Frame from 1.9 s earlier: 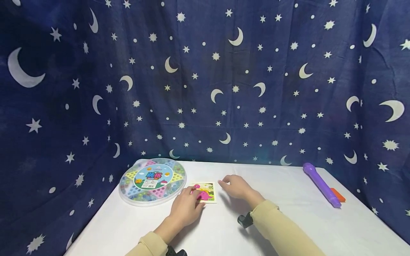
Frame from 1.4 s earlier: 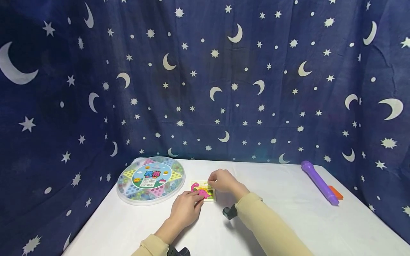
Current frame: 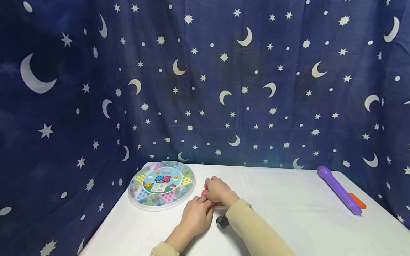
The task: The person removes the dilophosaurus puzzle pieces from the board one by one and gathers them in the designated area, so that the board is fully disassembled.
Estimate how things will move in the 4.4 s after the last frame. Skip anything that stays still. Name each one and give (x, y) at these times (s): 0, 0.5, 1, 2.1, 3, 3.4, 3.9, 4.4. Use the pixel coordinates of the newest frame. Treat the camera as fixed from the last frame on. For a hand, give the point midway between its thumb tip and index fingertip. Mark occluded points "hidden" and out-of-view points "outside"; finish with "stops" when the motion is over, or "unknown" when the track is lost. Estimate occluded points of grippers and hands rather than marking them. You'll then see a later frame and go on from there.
pink dinosaur head puzzle piece: (204, 192) (205, 191) (206, 190) (233, 188) hidden hidden hidden hidden
right hand: (208, 193) (208, 190) (208, 189) (237, 185) (229, 187) (211, 190) stops

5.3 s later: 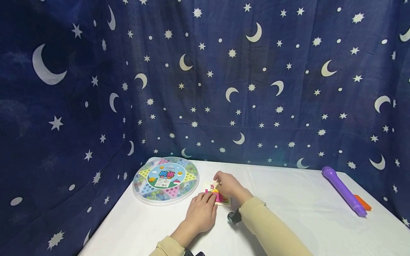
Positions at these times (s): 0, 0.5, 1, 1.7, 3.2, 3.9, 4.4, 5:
pale puzzle piece with pink tip: (214, 186) (215, 186) (217, 183) (241, 186) hidden (255, 189) stops
right hand: (217, 185) (218, 186) (220, 183) (245, 184) (238, 187) (223, 188) stops

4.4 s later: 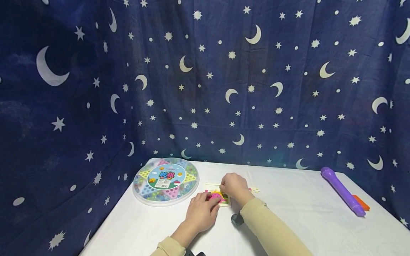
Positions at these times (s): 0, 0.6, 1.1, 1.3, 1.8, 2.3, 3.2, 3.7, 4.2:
pale and dark green corner puzzle piece: hidden (223, 187) (224, 185) (224, 185) (226, 180) (241, 181) (274, 190) stops
right hand: (223, 189) (224, 187) (226, 188) (226, 188) (228, 184) (244, 184) (279, 192) (278, 193) (274, 191)

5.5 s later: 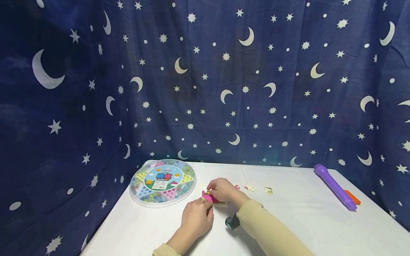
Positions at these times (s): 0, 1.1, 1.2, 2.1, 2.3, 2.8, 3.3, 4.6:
pink and green edge puzzle piece: (206, 193) (206, 193) (206, 192) (209, 189) (215, 188) (230, 189) (238, 195) hidden
right hand: (210, 193) (208, 194) (208, 193) (211, 190) (217, 189) (233, 190) (243, 196) (231, 193)

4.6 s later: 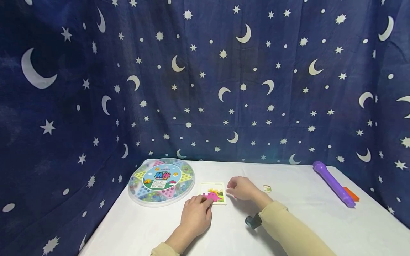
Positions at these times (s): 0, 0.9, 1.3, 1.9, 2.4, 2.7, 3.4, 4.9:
pink and yellow center puzzle piece: (213, 193) (213, 193) (213, 193) (213, 192) (211, 190) (212, 190) (223, 191) (252, 198)
right hand: (230, 192) (216, 190) (216, 192) (216, 193) (214, 190) (213, 189) (225, 188) (256, 197)

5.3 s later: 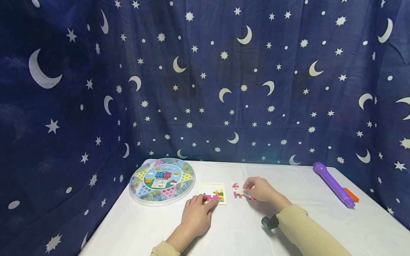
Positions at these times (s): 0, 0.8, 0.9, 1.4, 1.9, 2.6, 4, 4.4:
yellow and green edge puzzle piece: (219, 193) (219, 193) (219, 193) (218, 193) (218, 190) (227, 187) (268, 197) (268, 197)
right hand: (247, 193) (223, 192) (221, 193) (221, 193) (221, 190) (231, 187) (274, 196) (272, 197)

